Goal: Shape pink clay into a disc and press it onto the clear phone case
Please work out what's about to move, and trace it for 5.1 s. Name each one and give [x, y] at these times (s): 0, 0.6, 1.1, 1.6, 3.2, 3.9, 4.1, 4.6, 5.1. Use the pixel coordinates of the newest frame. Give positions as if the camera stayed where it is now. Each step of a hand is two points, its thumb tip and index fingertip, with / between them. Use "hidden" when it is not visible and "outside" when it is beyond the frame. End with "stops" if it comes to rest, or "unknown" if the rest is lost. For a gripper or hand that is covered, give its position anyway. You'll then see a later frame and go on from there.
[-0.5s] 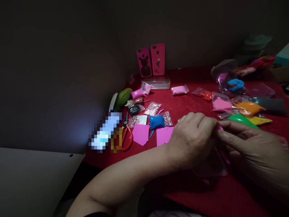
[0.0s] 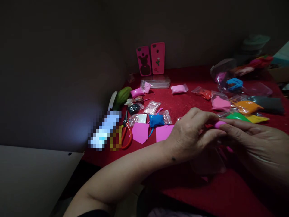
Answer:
small piece of pink clay: [219, 125] [218, 126] [238, 143] [242, 159] hidden [237, 142] [223, 129] [221, 129] [218, 129]
left hand: [230, 134]/[221, 124] [227, 134]/[221, 122] [239, 145]/[242, 139] [242, 155]/[254, 159] unknown
right hand: [213, 127]/[211, 124] [216, 130]/[210, 127] [232, 111]/[219, 113] [226, 117]/[200, 114] [254, 113]/[199, 110] [266, 103]/[227, 105] [265, 121]/[242, 116] [222, 133]/[220, 131] [216, 133]/[217, 133]

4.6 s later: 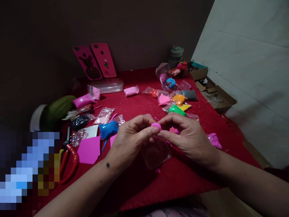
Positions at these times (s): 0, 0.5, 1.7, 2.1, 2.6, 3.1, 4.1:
left hand: [161, 127]/[158, 128] [159, 127]/[157, 133] [155, 124]/[153, 125] [157, 126]/[157, 130] [160, 127]/[154, 120] [164, 130]/[154, 116] [159, 126]/[153, 117]
right hand: [157, 130]/[157, 128] [153, 131]/[156, 130] [153, 128]/[152, 131] [154, 131]/[153, 134] [154, 126]/[155, 131] [154, 123]/[154, 128] [153, 128]/[155, 129]

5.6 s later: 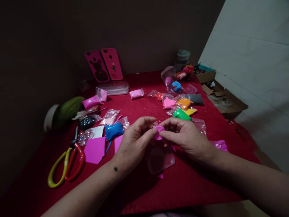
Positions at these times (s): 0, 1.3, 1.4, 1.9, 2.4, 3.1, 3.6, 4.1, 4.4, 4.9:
small piece of pink clay: [158, 132] [161, 132] [161, 132] [161, 135] [163, 133] [161, 131] [163, 128] [162, 132] [165, 133] [161, 135]
left hand: [159, 127]/[157, 122] [161, 131]/[158, 122] [160, 130]/[157, 122] [160, 135]/[161, 125] [166, 142]/[167, 123] [161, 136]/[163, 131] [160, 138]/[159, 126] [159, 136]/[162, 134] [164, 139]/[162, 132] [162, 136]/[164, 131]
right hand: [157, 132]/[158, 131] [157, 135]/[153, 130] [158, 133]/[153, 128] [157, 139]/[151, 129] [160, 134]/[156, 124] [160, 129]/[154, 122] [160, 129]/[161, 134] [159, 134]/[151, 129] [159, 137]/[151, 136] [164, 127]/[154, 135]

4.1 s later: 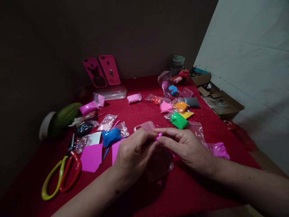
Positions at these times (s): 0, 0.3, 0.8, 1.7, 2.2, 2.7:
left hand: [157, 141]/[159, 139] [161, 144]/[159, 137] [160, 141]/[161, 136] [160, 142]/[162, 140] [163, 146]/[164, 138] [160, 146]/[161, 141]
right hand: [156, 140]/[148, 135] [156, 142]/[148, 142] [160, 132]/[151, 141] [155, 144]/[149, 145] [156, 146]/[148, 134] unknown

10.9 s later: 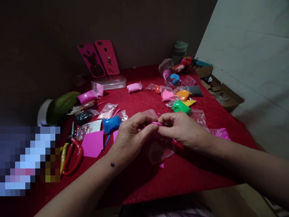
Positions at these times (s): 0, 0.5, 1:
left hand: [160, 125]/[160, 124] [160, 125]/[157, 129] [160, 126]/[158, 130]

